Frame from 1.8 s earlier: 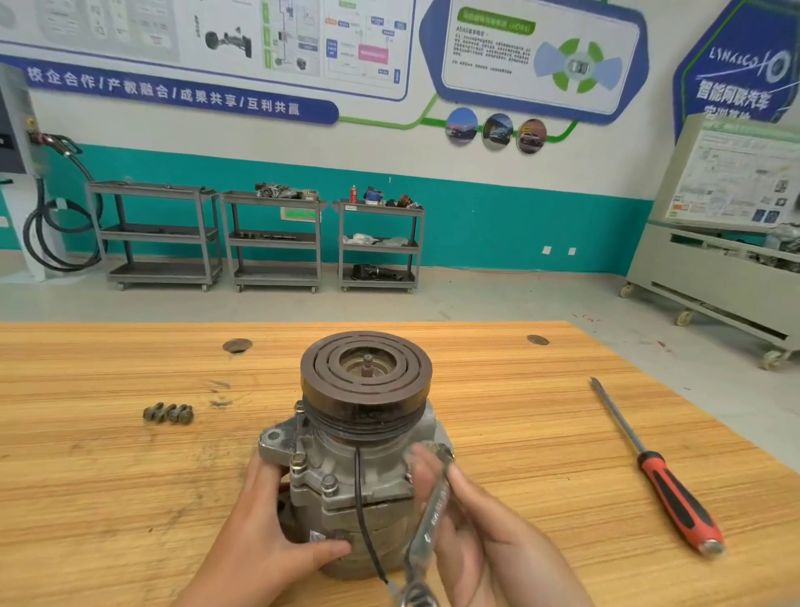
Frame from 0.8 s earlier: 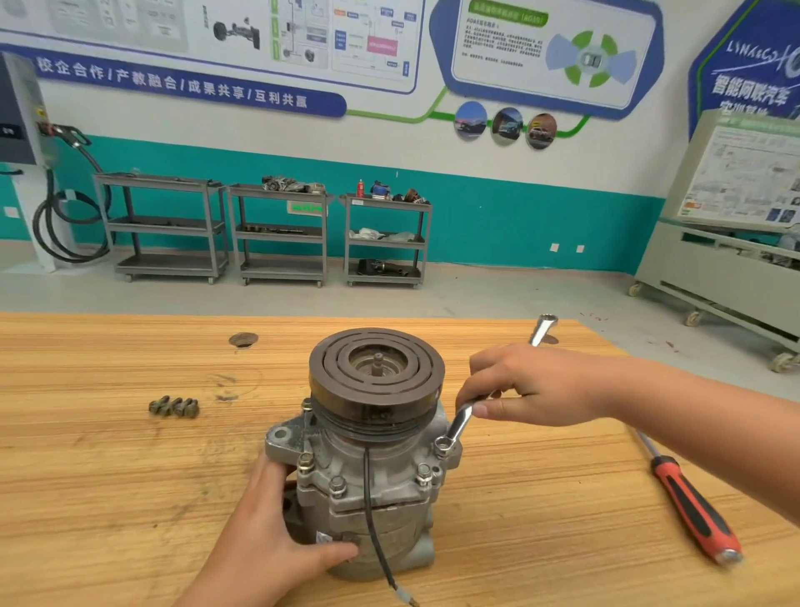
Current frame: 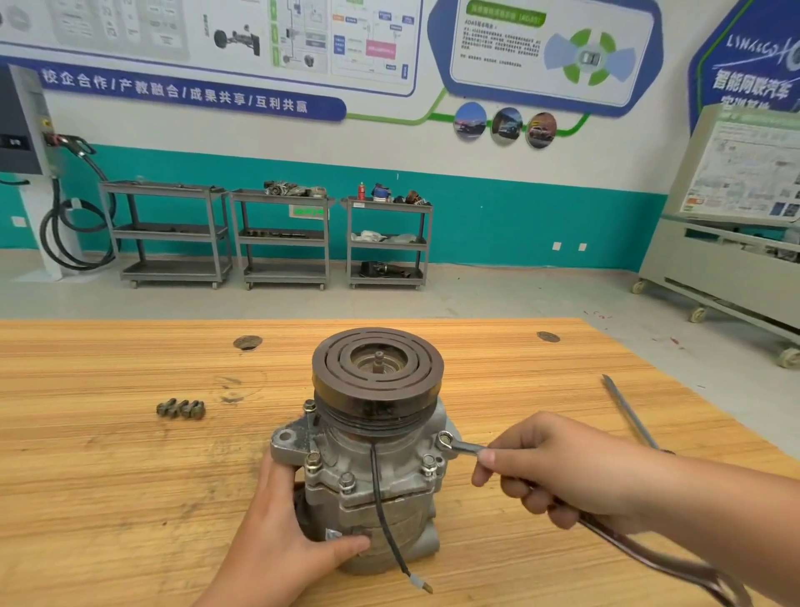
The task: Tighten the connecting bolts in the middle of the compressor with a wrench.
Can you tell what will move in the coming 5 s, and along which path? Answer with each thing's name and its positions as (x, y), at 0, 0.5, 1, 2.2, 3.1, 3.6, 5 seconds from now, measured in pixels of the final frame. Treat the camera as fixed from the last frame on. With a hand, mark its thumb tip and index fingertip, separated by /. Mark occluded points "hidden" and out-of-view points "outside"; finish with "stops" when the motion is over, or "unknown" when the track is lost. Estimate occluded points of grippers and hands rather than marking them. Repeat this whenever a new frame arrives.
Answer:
silver offset box-end wrench: (569, 508) (581, 524) (554, 402) (512, 516) (535, 553) (547, 413) (492, 379)
left hand: (369, 540)/(316, 439) (367, 539)/(314, 433) (365, 554)/(323, 428) (366, 536)/(326, 434) (364, 543)/(322, 434) (369, 544)/(321, 431) (356, 541)/(304, 423)
right hand: (471, 453)/(471, 490) (517, 483)/(490, 486) (516, 425)/(463, 411) (457, 464)/(431, 486) (498, 509)/(489, 533) (480, 417)/(495, 444) (456, 420)/(482, 408)

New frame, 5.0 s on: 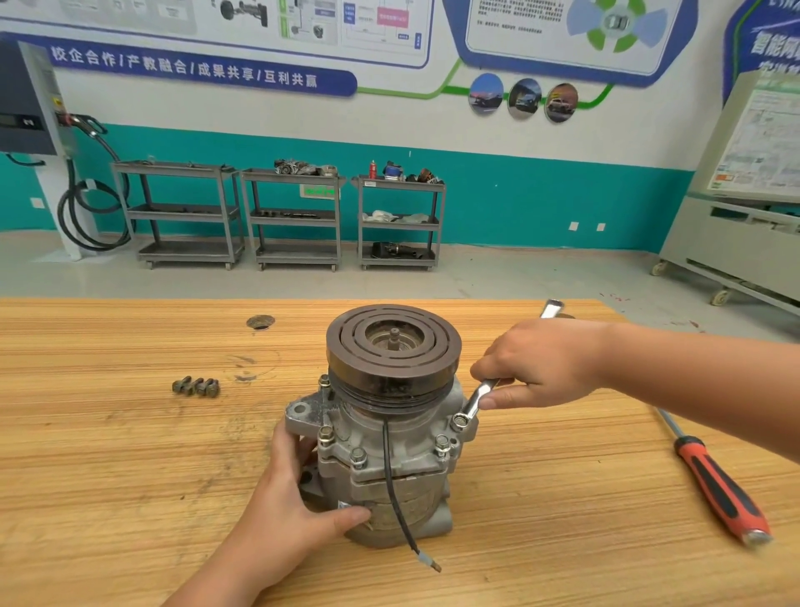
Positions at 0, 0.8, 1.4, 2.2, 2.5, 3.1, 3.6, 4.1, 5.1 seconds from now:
silver offset box-end wrench: (512, 360) (469, 525) (555, 380) (454, 541) (316, 469) (583, 514) (518, 364) (587, 499) (592, 510)
left hand: (371, 522)/(317, 403) (375, 520)/(317, 395) (374, 512)/(313, 399) (373, 519)/(315, 395) (367, 505)/(312, 400) (373, 519)/(312, 399) stops
right hand: (474, 402)/(500, 390) (437, 450)/(447, 481) (513, 398)/(460, 387) (429, 480)/(424, 512) (388, 417)/(336, 419) (532, 476)/(497, 476) (475, 389)/(450, 388) (485, 448)/(513, 475) (505, 479)/(513, 497)

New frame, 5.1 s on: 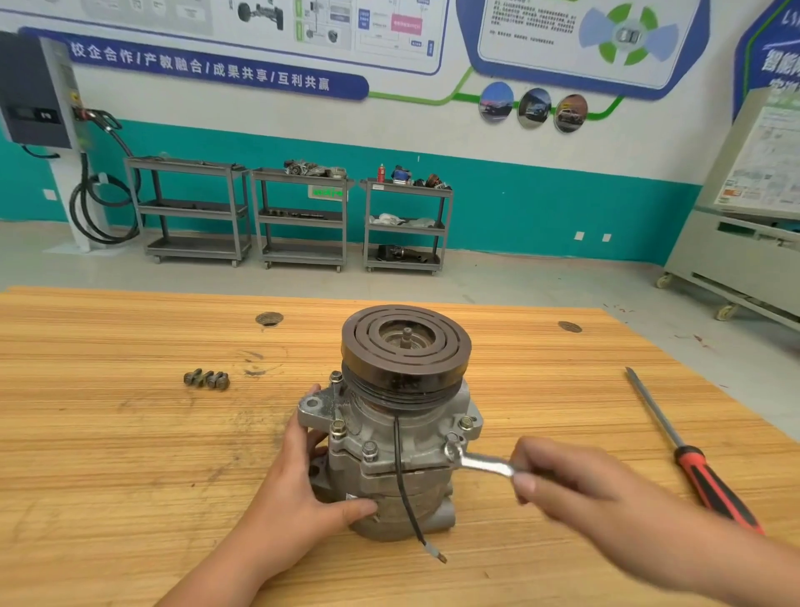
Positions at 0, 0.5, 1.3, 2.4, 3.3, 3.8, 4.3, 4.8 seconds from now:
silver offset box-end wrench: (594, 507) (532, 372) (530, 526) (574, 414) (445, 538) (480, 527) (528, 380) (446, 548)
right hand: (511, 474)/(517, 494) (486, 385)/(488, 411) (475, 470)/(493, 504) (525, 421)/(485, 418) (437, 478)/(421, 511) (452, 490)/(419, 494) (483, 397)/(463, 400) (433, 483)/(429, 519)

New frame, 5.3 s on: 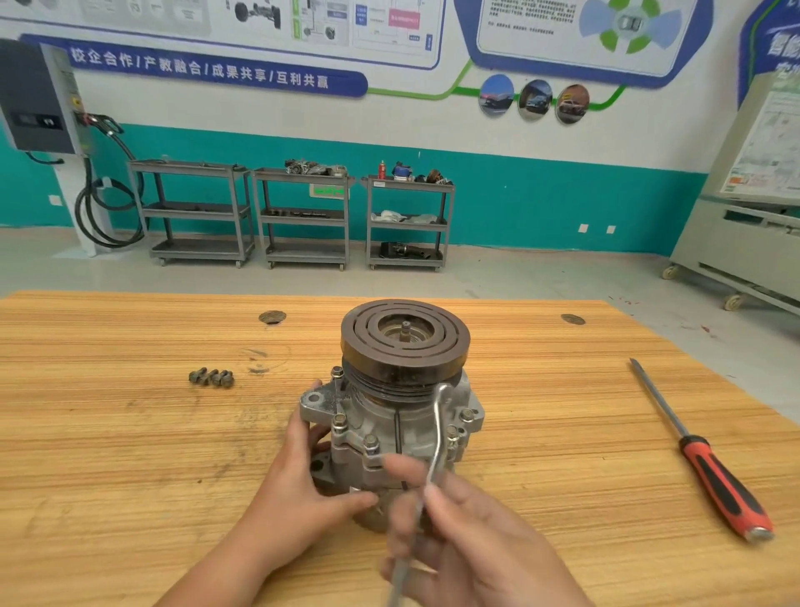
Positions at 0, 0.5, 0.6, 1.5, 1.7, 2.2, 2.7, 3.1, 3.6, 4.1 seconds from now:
silver offset box-end wrench: (421, 507) (546, 392) (526, 371) (391, 487) (341, 423) (540, 535) (522, 370) (566, 424) (405, 515) (443, 554)
left hand: (391, 494)/(340, 396) (382, 498)/(328, 393) (380, 500)/(330, 391) (389, 505)/(328, 387) (387, 495)/(336, 395) (384, 496)/(326, 387) (379, 501)/(325, 384) (380, 499)/(325, 383) (384, 498)/(325, 382) (386, 505)/(332, 388)
right hand: (396, 494)/(365, 490) (482, 400)/(480, 423) (477, 393)/(469, 406) (431, 411)/(401, 430) (413, 388)/(356, 390) (513, 499)/(470, 510) (483, 393)/(449, 390) (494, 420)/(507, 446) (407, 435)/(403, 456) (404, 536)/(355, 532)

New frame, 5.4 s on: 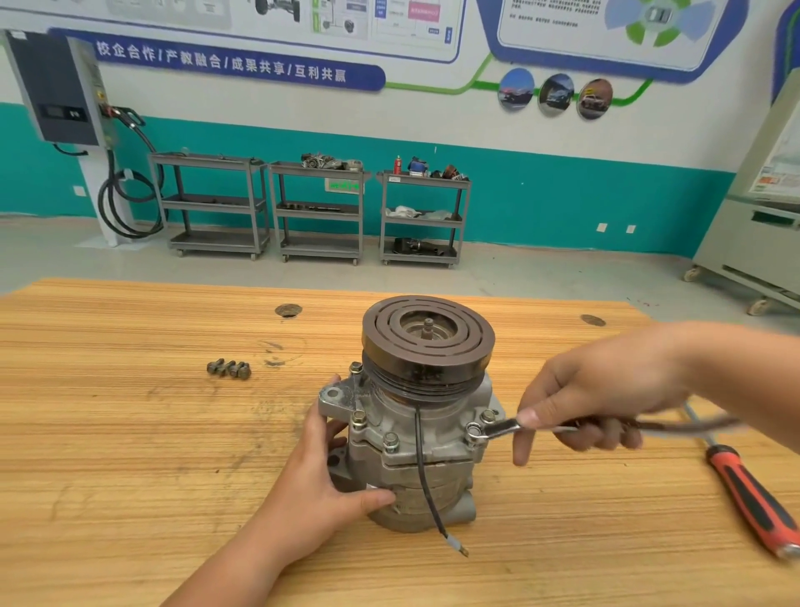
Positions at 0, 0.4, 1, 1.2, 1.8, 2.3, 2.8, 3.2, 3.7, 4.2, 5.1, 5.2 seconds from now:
silver offset box-end wrench: (600, 426) (470, 533) (371, 518) (512, 541) (560, 363) (619, 450) (397, 494) (372, 510) (591, 399) (565, 387) (347, 455) (414, 538)
left hand: (404, 495)/(341, 376) (401, 503)/(346, 381) (385, 465)/(359, 400) (401, 503)/(340, 379) (398, 499)/(341, 376) (399, 498)/(342, 377) (405, 492)/(348, 387) (384, 489)/(347, 391) (395, 495)/(338, 379) (398, 500)/(338, 372) (384, 462)/(352, 402) (395, 485)/(354, 397)
right hand: (510, 417)/(513, 458) (457, 429)/(445, 479) (396, 482)/(362, 448) (495, 531)/(486, 525) (522, 390)/(498, 391) (523, 424)/(549, 457) (440, 418)/(409, 441) (406, 500)/(368, 441) (545, 406)/(514, 414) (516, 407)/(513, 428) (400, 447)/(360, 426) (429, 492)/(384, 487)

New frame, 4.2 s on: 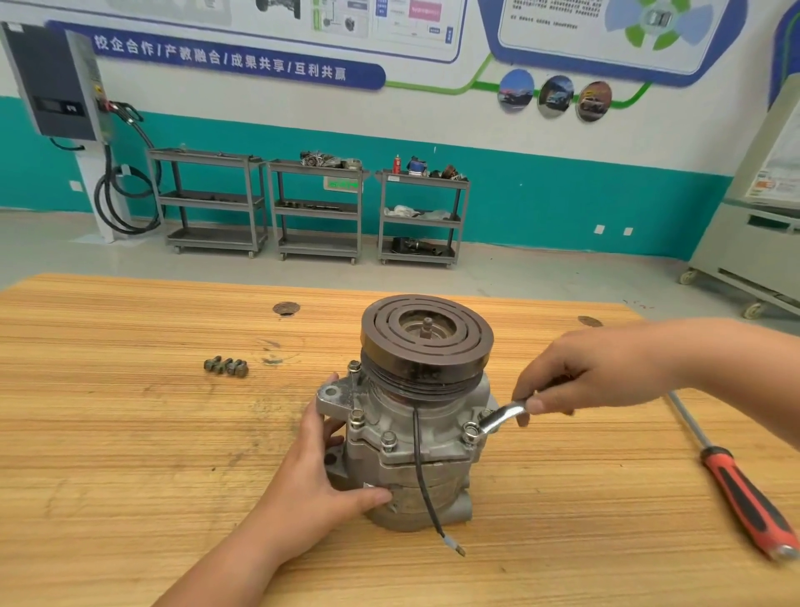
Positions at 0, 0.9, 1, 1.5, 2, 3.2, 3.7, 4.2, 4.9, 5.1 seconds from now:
silver offset box-end wrench: (562, 388) (344, 453) (411, 536) (598, 406) (529, 367) hidden (626, 504) (553, 384) (606, 444) (565, 520)
left hand: (395, 499)/(336, 371) (381, 461)/(350, 401) (392, 484)/(352, 395) (393, 501)/(342, 378) (393, 499)/(344, 379) (366, 483)/(357, 398) (395, 496)/(326, 364) (395, 501)/(320, 362) (390, 500)/(332, 372) (391, 499)/(328, 368)
right hand: (513, 407)/(510, 427) (398, 446)/(358, 424) (426, 490)/(381, 486) (545, 420)/(529, 433) (488, 394)/(491, 405) unknown

